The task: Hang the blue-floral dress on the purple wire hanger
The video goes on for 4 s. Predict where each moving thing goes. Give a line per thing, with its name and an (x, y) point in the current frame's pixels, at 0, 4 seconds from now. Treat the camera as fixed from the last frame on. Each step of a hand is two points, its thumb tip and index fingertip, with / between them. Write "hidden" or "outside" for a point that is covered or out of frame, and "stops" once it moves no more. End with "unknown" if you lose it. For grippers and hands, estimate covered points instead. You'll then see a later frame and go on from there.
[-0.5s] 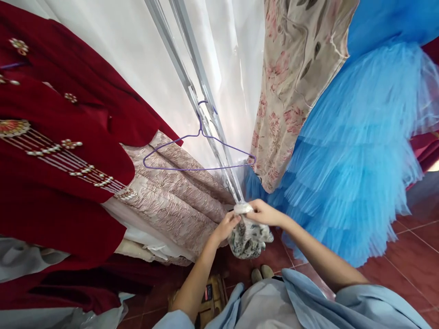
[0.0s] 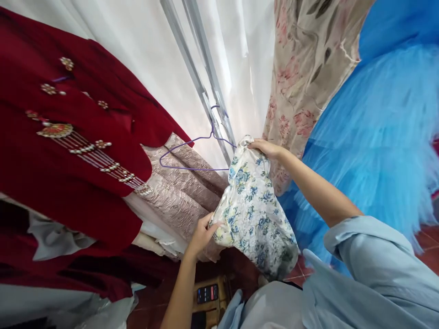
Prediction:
white dress with blue floral print: (254, 212) (236, 198)
left hand: (218, 223)/(222, 219) (233, 225)/(230, 223)
right hand: (248, 147)/(252, 148) (226, 132)/(229, 143)

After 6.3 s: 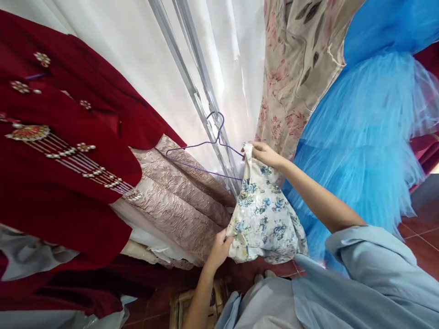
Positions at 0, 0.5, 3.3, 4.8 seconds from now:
white dress with blue floral print: (264, 215) (226, 199) (233, 197) (231, 194)
left hand: (234, 236)/(239, 231) (171, 163)/(170, 167) (242, 240)/(249, 237) (235, 234)/(232, 231)
right hand: (246, 152)/(249, 158) (245, 163)/(245, 166) (240, 227)/(243, 234) (214, 144)/(214, 154)

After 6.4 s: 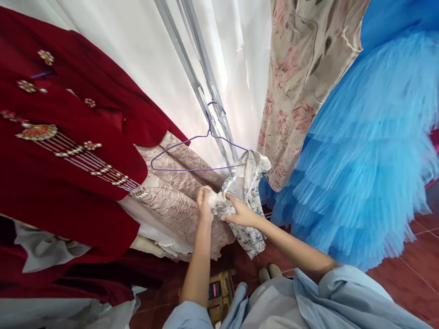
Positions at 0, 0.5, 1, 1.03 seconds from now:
white dress with blue floral print: (241, 199) (269, 218) (271, 202) (272, 198)
right hand: (223, 216)/(224, 203) (264, 182)/(265, 185) (266, 162)/(266, 162) (266, 156)/(266, 157)

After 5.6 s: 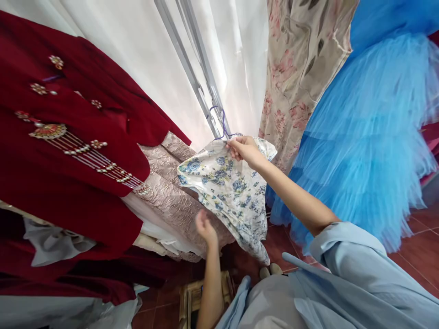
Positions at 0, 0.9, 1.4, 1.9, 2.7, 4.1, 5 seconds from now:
white dress with blue floral print: (230, 187) (227, 171) (246, 221) (260, 226) (262, 205) (230, 182) (240, 176)
purple wire hanger: (224, 135) (224, 135) (224, 135) (224, 135) (224, 135) (224, 135) (242, 122)
left hand: (197, 212)/(190, 202) (173, 139)/(177, 140) (216, 184)/(220, 187) (257, 217)/(256, 211) (199, 177)/(204, 176) (171, 159)/(175, 167) unknown
right hand: (223, 136)/(226, 147) (241, 200)/(246, 207) (229, 211)/(228, 203) (261, 197)/(263, 205) unknown

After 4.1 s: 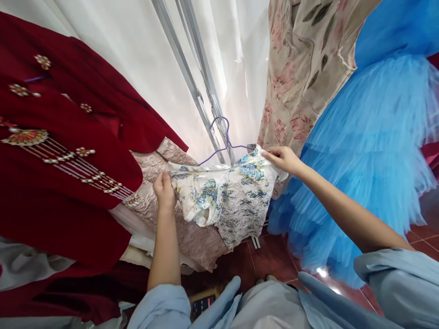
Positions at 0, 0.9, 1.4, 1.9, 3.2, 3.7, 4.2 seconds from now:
white dress with blue floral print: (230, 196) (240, 189) (264, 265) (242, 229) (235, 186) (233, 188) (231, 191)
purple wire hanger: (228, 155) (243, 135) (238, 207) (225, 184) (224, 157) stops
right hand: (262, 155)/(267, 162) (276, 138)/(276, 145) (249, 262)/(250, 268) (279, 180)/(275, 179) (254, 223)/(256, 219) (246, 213)/(247, 211) (237, 218)/(238, 217)

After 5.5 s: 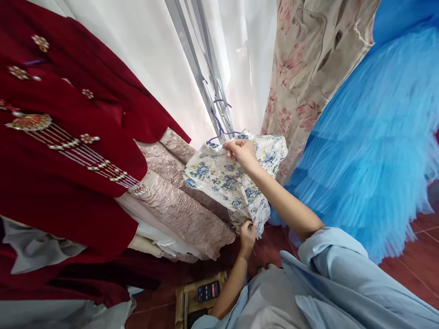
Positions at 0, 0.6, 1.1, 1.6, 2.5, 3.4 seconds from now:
white dress with blue floral print: (237, 181) (242, 183) (236, 174) (236, 184) (286, 222) (236, 188)
left hand: (255, 224)/(255, 227) (228, 149)/(227, 152) (196, 132)/(196, 138) unknown
right hand: (225, 143)/(228, 152) (229, 151)/(233, 157) (241, 190)/(243, 194) (235, 207)/(235, 199) (281, 186)/(286, 187) (259, 139)/(257, 139)

